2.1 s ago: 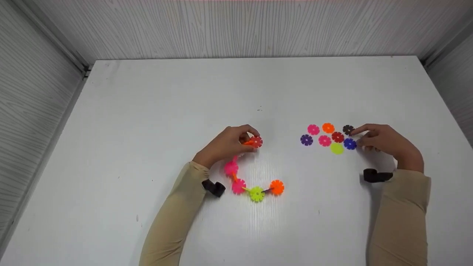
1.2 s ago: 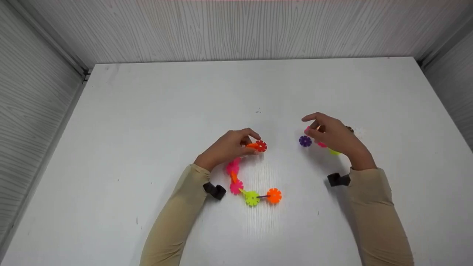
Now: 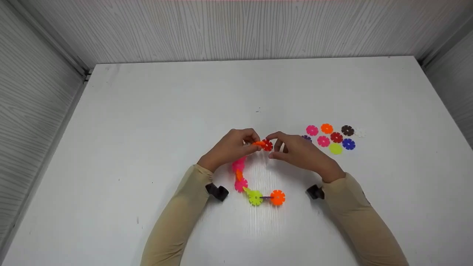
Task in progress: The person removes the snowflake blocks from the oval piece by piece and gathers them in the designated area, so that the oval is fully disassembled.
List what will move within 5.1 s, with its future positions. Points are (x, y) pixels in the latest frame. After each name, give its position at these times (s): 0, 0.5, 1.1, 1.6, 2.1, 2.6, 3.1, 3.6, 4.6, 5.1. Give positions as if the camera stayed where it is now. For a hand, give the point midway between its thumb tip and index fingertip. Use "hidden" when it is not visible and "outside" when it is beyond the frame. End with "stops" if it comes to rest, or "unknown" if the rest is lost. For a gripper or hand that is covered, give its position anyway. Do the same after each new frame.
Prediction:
red snowflake block: (267, 145) (273, 148) (302, 131) (325, 121) (342, 116) (350, 119) (359, 129) (364, 139) (361, 143) (361, 143)
right hand: (265, 146) (268, 148) (297, 132) (320, 120) (336, 114) (343, 117) (351, 127) (359, 137) (347, 127) (327, 124)

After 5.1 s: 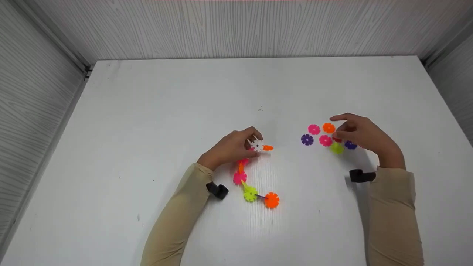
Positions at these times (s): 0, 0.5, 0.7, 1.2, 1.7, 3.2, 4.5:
orange snowflake block: (267, 148) (268, 147) (268, 147) (269, 147) (273, 147) (323, 123) (317, 147)
right hand: (329, 123) (299, 128) (286, 133) (269, 148) (270, 147) (323, 120) (316, 136)

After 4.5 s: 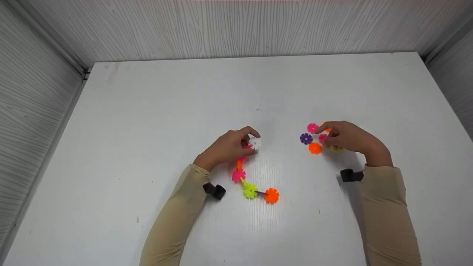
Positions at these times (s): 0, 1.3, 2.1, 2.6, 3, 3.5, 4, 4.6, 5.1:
chain of colorful snowflake blocks: (245, 185) (243, 184) (242, 183) (242, 182) (245, 179) (245, 178) (244, 179) (241, 178) (231, 173)
white snowflake block: (254, 143) (265, 145) (268, 147) (272, 148) (276, 145) (276, 143) (276, 146) (288, 141) (316, 123)
pink snowflake block: (248, 147) (255, 147) (258, 149) (261, 148) (264, 145) (265, 145) (264, 147) (262, 146) (256, 145)
pink snowflake block: (242, 159) hidden hidden hidden hidden hidden hidden hidden (245, 142)
right hand: (316, 135) (267, 147) (262, 147) (265, 148) (269, 145) (269, 144) (269, 146) (281, 142) (309, 122)

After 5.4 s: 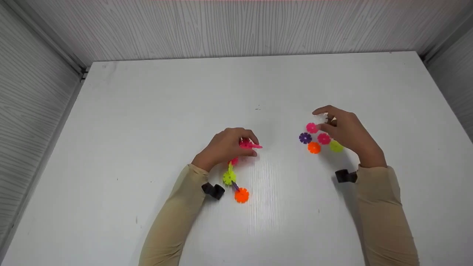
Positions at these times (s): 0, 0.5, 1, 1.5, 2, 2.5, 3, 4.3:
chain of colorful snowflake blocks: (230, 173) (233, 171) (236, 171) (236, 172) (237, 172) (236, 173) (236, 172) (238, 167)
white snowflake block: (320, 119) (319, 125) (319, 135) (326, 144) (327, 151) (326, 153) (326, 153) hidden
pink snowflake block: (256, 146) (259, 146) (262, 146) (262, 146) (262, 147) (262, 148) (263, 149) (269, 148)
pink snowflake block: (245, 145) (250, 146) (252, 145) (252, 146) (252, 146) (252, 147) (253, 148) (259, 145)
right hand: (312, 118) (315, 121) (317, 130) (322, 139) (324, 146) (323, 146) (319, 133) (268, 147)

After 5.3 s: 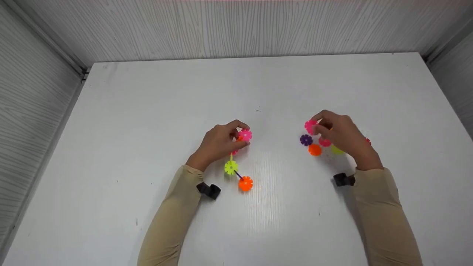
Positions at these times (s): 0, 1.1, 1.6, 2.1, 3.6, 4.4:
pink snowflake block: (311, 126) (303, 128) stops
pink snowflake block: (245, 135) (252, 141) (251, 140) (251, 140) (266, 148) (268, 149)
left hand: (245, 134) (249, 138) (250, 138) (248, 139) (257, 145) (258, 147)
right hand: (307, 125) (302, 124) (304, 123) (303, 119) (261, 147) (265, 147)

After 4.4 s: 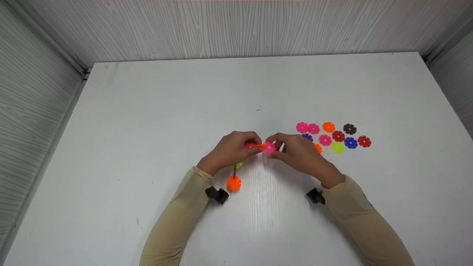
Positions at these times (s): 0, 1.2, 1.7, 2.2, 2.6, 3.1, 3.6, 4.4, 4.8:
chain of colorful snowflake blocks: (238, 163) (237, 162) (241, 164) (240, 164) (232, 159) (233, 155) (235, 156) (242, 156) (241, 156)
pink snowflake block: (269, 148) (269, 145) (272, 144) (273, 145) (296, 127) (296, 127) (295, 129) (291, 138) (291, 141)
left hand: (258, 146) (258, 143) (258, 141) (262, 140) (255, 134) (254, 138) (250, 137) (250, 138) (255, 141)
right hand: (265, 146) (265, 143) (268, 143) (270, 142) (291, 127) (291, 125) (290, 128) (288, 136) (288, 139)

